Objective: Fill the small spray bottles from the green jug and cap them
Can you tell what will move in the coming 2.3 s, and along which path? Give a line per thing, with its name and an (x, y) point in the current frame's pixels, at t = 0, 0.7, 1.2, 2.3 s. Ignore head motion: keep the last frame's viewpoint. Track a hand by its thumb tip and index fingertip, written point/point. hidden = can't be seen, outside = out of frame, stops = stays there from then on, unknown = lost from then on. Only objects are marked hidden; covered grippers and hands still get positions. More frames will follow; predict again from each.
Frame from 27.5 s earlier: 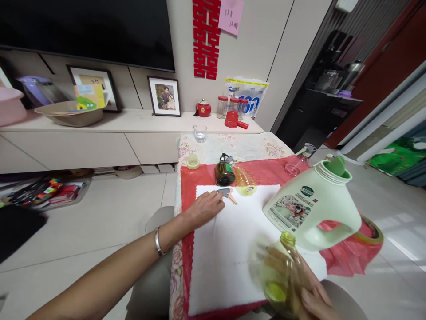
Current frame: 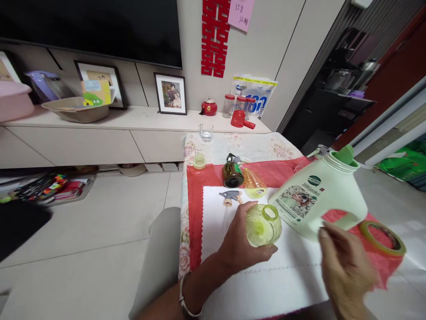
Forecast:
translucent yellow-green spray bottle: (263, 225) (204, 221) (223, 226) (258, 231)
grey and peach spray trigger head with tube: (231, 196) (233, 197) (264, 211) (315, 194)
left hand: (272, 250)/(255, 204) (216, 229)/(198, 206) (232, 243)/(219, 211) (262, 249)/(252, 214)
right hand: (320, 234)/(324, 223) (239, 204)/(244, 203) (276, 217)/(278, 221) (326, 205)/(326, 198)

